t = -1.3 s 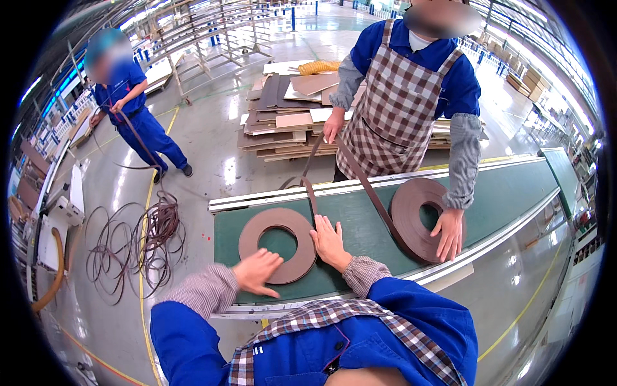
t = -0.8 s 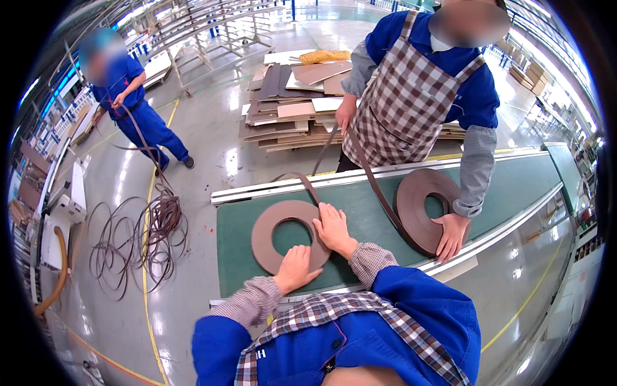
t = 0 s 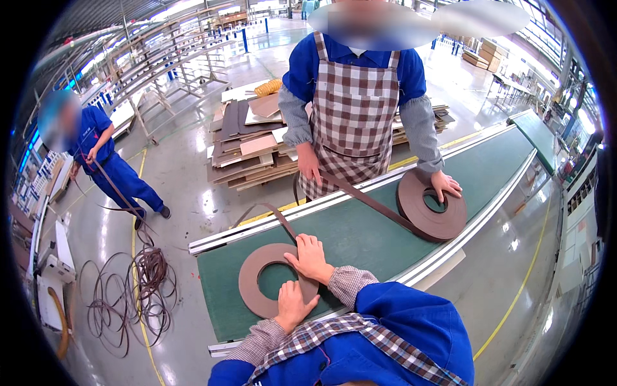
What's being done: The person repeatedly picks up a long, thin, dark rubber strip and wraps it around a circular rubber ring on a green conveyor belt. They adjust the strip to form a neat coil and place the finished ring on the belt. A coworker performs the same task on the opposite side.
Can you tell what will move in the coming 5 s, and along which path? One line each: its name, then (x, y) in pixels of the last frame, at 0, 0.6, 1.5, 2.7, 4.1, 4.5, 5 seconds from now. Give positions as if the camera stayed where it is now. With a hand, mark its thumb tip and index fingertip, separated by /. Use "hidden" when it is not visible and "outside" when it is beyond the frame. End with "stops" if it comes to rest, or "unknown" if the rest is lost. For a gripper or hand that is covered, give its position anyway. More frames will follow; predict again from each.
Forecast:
brown coiled rubber ring: (278, 280) (266, 274) (262, 276) (272, 297) (270, 276) (266, 276) (258, 276)
long dark rubber strip: (286, 226) (270, 226) (292, 229) (291, 239) (300, 233) (299, 233) (290, 232)
left hand: (316, 299)/(298, 286) (244, 307)/(260, 285) (297, 310)/(278, 289) (316, 305)/(292, 286) (267, 315)/(286, 297) (313, 270)/(278, 256) (296, 268)/(273, 251)
right hand: (286, 256)/(297, 238) (276, 260)/(284, 231) (298, 250)/(302, 240) (301, 257)/(303, 246) (311, 251)/(311, 240) (309, 251)/(311, 241) (299, 250)/(301, 239)

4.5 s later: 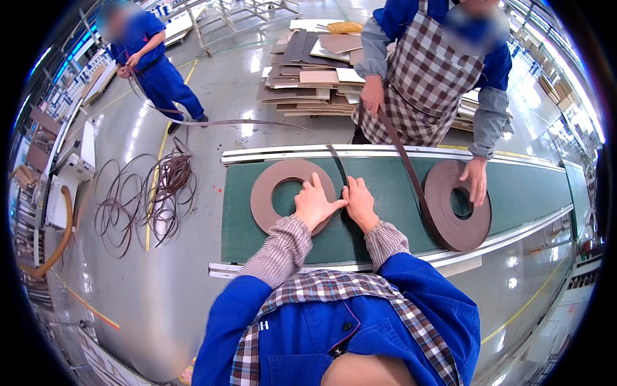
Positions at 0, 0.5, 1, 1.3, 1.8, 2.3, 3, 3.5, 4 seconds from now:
brown coiled rubber ring: (292, 198) (284, 196) (274, 200) (278, 202) (278, 201) (280, 201) (292, 198) stops
long dark rubber strip: (339, 166) (330, 162) (326, 166) (335, 167) (325, 167) (324, 164) (345, 160) (333, 164) (341, 163)
left hand: (342, 207)/(311, 182) (325, 200)/(308, 175) (264, 235)/(276, 218) (321, 194)/(291, 176) (265, 243)/(289, 226) (318, 190)/(289, 187) (293, 238)/(300, 213) (323, 204)/(303, 199) (336, 208)/(317, 195)
right hand: (344, 187)/(349, 178) (334, 184)/(339, 173) (328, 191)/(335, 182) (332, 191)/(339, 184) (330, 191)/(336, 181) (329, 190)/(335, 179) (338, 186)/(346, 172) (336, 189)/(342, 177) (348, 183)/(350, 173)

